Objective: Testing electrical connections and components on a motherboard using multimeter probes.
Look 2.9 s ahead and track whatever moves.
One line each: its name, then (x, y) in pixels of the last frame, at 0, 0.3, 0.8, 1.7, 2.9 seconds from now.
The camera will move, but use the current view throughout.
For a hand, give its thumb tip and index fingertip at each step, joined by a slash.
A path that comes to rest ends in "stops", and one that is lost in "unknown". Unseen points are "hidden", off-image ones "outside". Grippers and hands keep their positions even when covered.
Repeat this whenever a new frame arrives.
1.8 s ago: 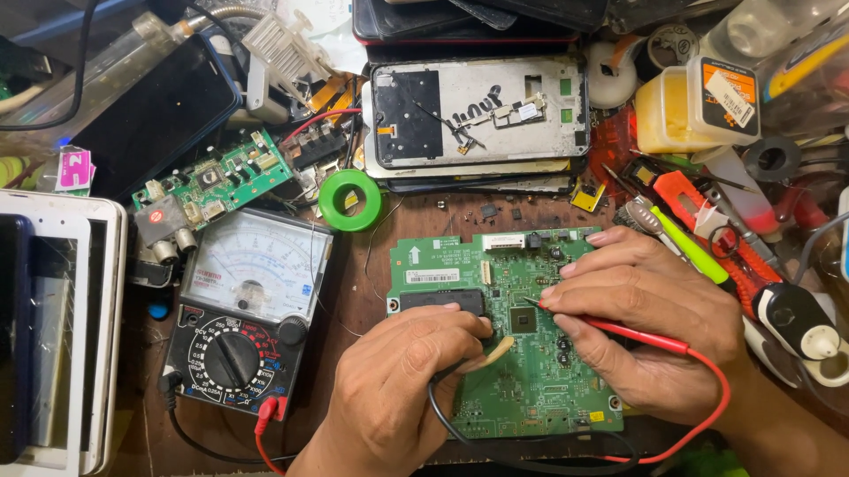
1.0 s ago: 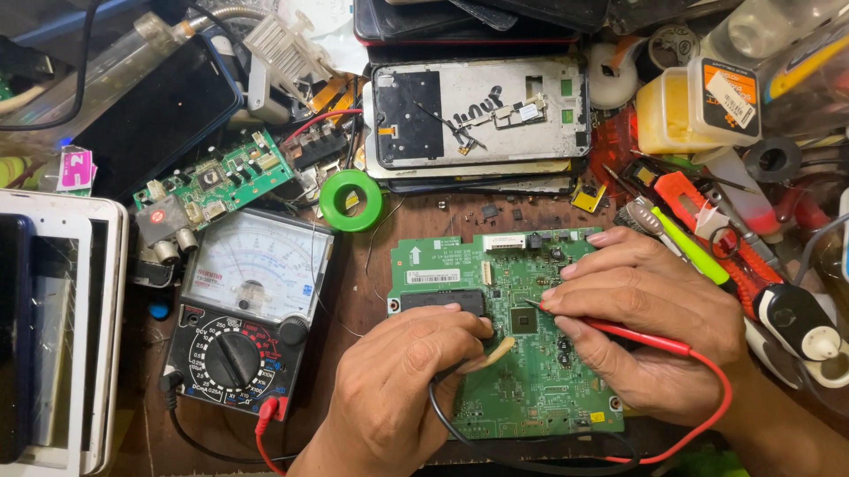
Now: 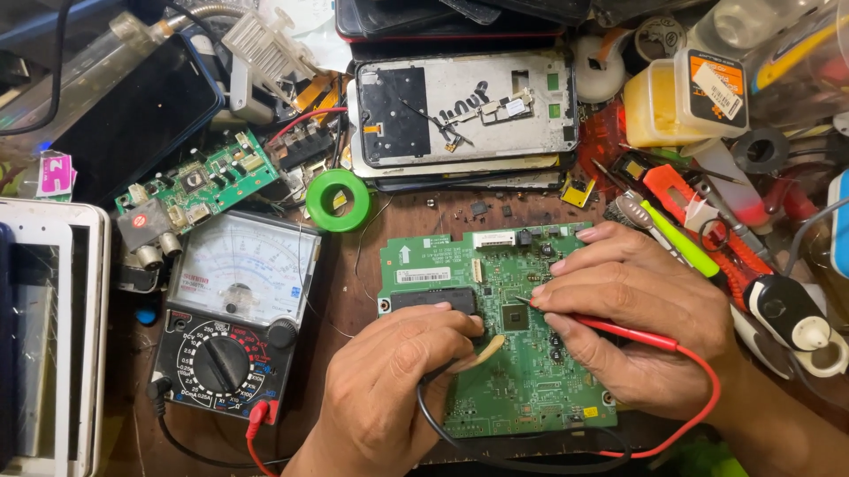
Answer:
red multimeter probe: (602, 325) (601, 324) (604, 325) (675, 357) (700, 402)
black-lead multimeter probe with tan handle: (476, 356) (474, 357) (475, 358) (477, 363) (486, 387)
left hand: (449, 369)/(467, 354) (449, 372)/(468, 353) (451, 368)/(466, 355) (452, 369)/(467, 351) (464, 375)/(474, 377)
right hand: (551, 311)/(536, 305) (549, 313)/(535, 304) (553, 312)/(539, 309) (611, 329)/(602, 305) (642, 380)/(625, 361)

